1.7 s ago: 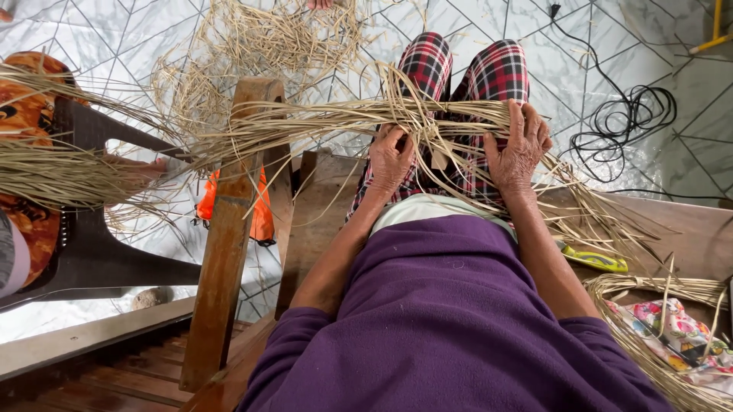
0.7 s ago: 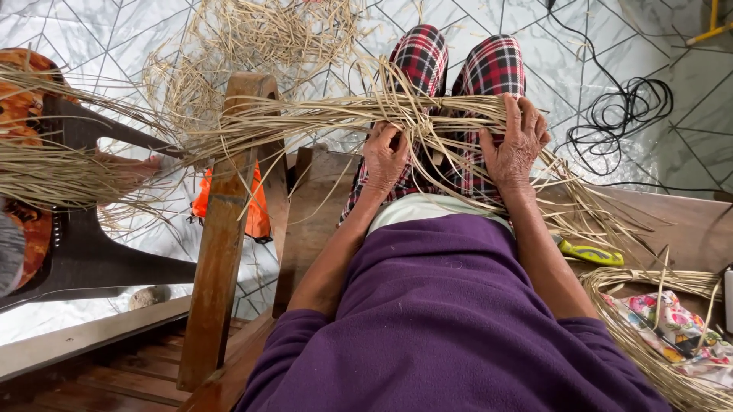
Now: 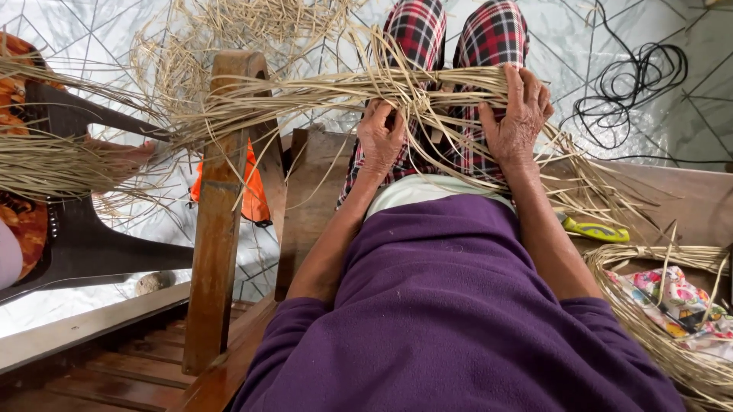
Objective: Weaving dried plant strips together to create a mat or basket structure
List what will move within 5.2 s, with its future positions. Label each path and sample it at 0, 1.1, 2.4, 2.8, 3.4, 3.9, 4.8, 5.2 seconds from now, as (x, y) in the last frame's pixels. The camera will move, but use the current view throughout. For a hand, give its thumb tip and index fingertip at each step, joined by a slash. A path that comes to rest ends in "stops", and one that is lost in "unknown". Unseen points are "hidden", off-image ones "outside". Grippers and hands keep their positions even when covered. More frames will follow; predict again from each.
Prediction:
partly woven bunch of dried plant strips: (417, 105) (408, 107) (395, 105) (393, 106) (391, 107) (391, 110) (386, 109) (383, 104)
left hand: (401, 113)/(398, 106) (390, 117)/(388, 118) (380, 110)/(374, 119) (380, 108)/(374, 115) (377, 111)/(375, 116) (380, 111)/(373, 114) (371, 111)/(368, 114) (372, 110)/(369, 119)
right hand: (483, 105)/(506, 66) (399, 160)/(421, 91) (416, 136)/(410, 119) (415, 137)/(411, 121) (416, 137)/(409, 121) (415, 151)/(411, 123) (477, 145)/(461, 128) (502, 179)/(534, 115)

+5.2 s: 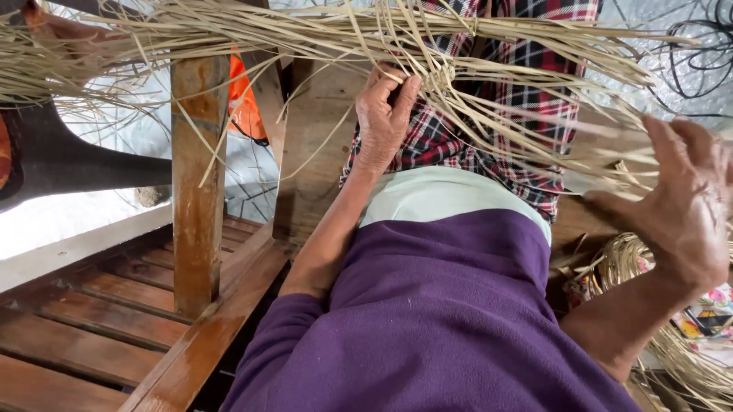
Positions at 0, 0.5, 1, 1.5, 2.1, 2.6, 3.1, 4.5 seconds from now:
partly woven bunch of dried plant strips: (436, 74) (435, 79) (442, 85) (457, 96) (429, 126) (433, 115) (437, 104) (435, 90)
left hand: (419, 81)/(412, 92) (414, 93)/(407, 94) (414, 93)/(416, 95) (421, 146)/(444, 146) (370, 94)/(422, 42) (270, 8)/outside outside (408, 112)/(389, 109)
right hand: (574, 199)/(648, 116) (423, 150)/(464, 62) (475, 94)/(477, 76) (477, 85)/(478, 83) (447, 112)/(450, 107) (456, 111)/(461, 109) (468, 96)/(467, 107) (471, 79)/(469, 75)

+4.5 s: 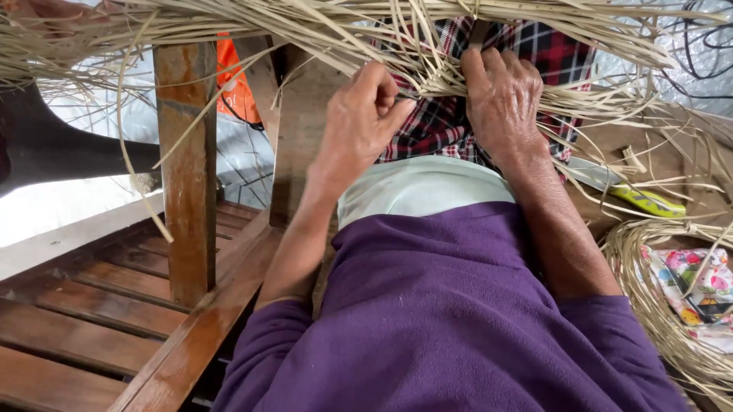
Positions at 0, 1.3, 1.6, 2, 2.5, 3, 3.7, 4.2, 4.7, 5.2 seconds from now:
left hand: (411, 103)/(390, 100) (408, 90)/(413, 100) (410, 89)/(415, 96) (413, 89)/(418, 99) (397, 93)/(395, 75) (411, 98)/(413, 83) (407, 100)/(403, 80) (421, 82)/(409, 77) (426, 73)/(404, 76) (440, 77)/(427, 78)
right hand: (477, 64)/(475, 61) (657, 116)/(678, 82) (668, 170)/(717, 151) (484, 133)/(491, 116) (453, 96)/(465, 74) (444, 98)/(453, 79) (442, 112)/(448, 111) (434, 110)/(444, 111) (447, 95)/(448, 95) (437, 103)/(438, 92)

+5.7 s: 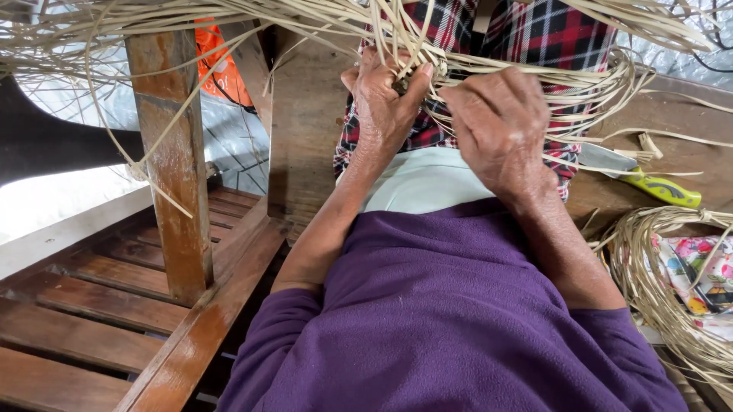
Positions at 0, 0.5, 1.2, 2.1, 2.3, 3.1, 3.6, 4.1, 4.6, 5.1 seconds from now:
left hand: (433, 69)/(423, 62) (433, 76)/(429, 67) (432, 82)/(426, 73) (436, 81)/(428, 67) (428, 80)/(424, 73) (428, 70)/(423, 69) (401, 62)/(411, 58) (425, 80)/(421, 64) stops
right hand: (450, 88)/(449, 92) (448, 56)/(436, 53) (446, 87)/(446, 65) (426, 56)/(414, 38) (428, 46)/(426, 40) (448, 98)/(443, 101) (438, 111)/(459, 88) (456, 58)/(450, 62) (436, 55)/(427, 54) (430, 57)/(430, 50)

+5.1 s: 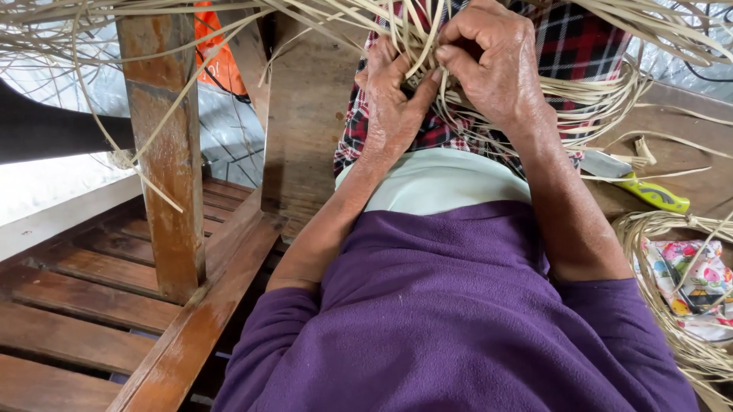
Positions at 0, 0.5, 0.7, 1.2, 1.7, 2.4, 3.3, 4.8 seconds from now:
left hand: (440, 78)/(435, 50) (432, 61)/(432, 57) (416, 52)/(420, 57) (429, 69)/(428, 61) (436, 80)/(430, 59) (436, 78)/(434, 53) (409, 67)/(416, 61) (431, 68)/(427, 58)
right hand: (444, 54)/(445, 47) (467, 78)/(477, 91) (447, 104)/(462, 100) (462, 89)/(465, 92) (440, 58)/(435, 42) (440, 55)/(433, 44) (453, 88)/(458, 87) (434, 60)/(432, 53)

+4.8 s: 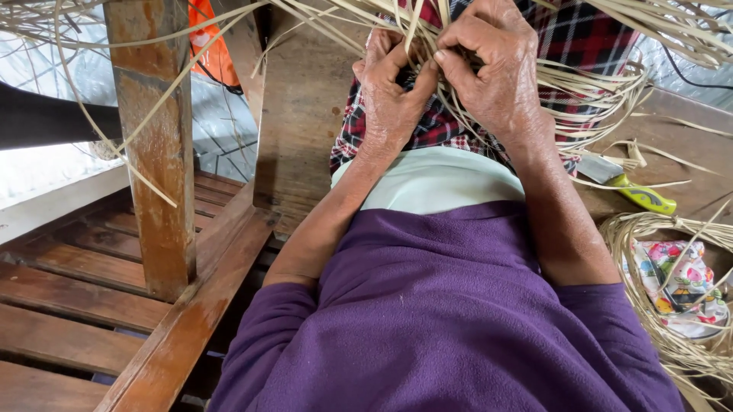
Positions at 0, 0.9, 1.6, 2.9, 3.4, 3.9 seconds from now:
partly woven bunch of dried plant strips: (429, 51) (432, 56) (426, 55) (422, 57) (443, 60) (454, 65)
left hand: (438, 63)/(435, 53) (430, 76)/(421, 72) (433, 70)/(423, 63) (420, 79)/(415, 74) (423, 74)/(420, 69) (439, 74)/(415, 57)
right hand: (442, 55)/(442, 47) (449, 48)/(440, 41) (437, 55)/(443, 53) (424, 68)/(432, 60) (495, 46)/(492, 22) (460, 113)/(472, 100)

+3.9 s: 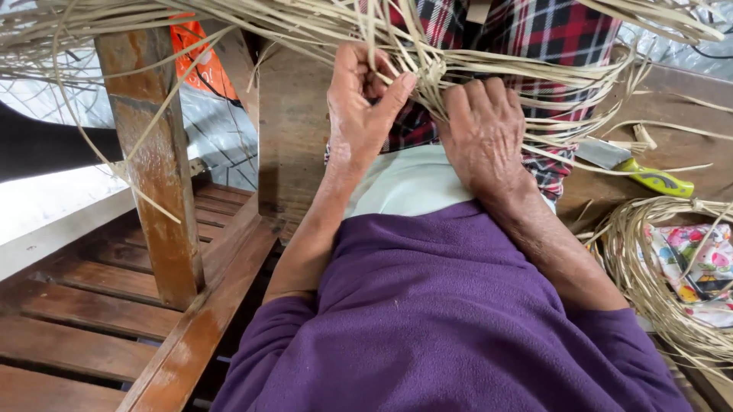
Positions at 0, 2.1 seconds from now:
partly woven bunch of dried plant strips: (427, 69) (431, 50)
left hand: (410, 80)/(385, 66) (425, 51)/(421, 53)
right hand: (441, 114)/(451, 102) (584, 204)/(636, 131)

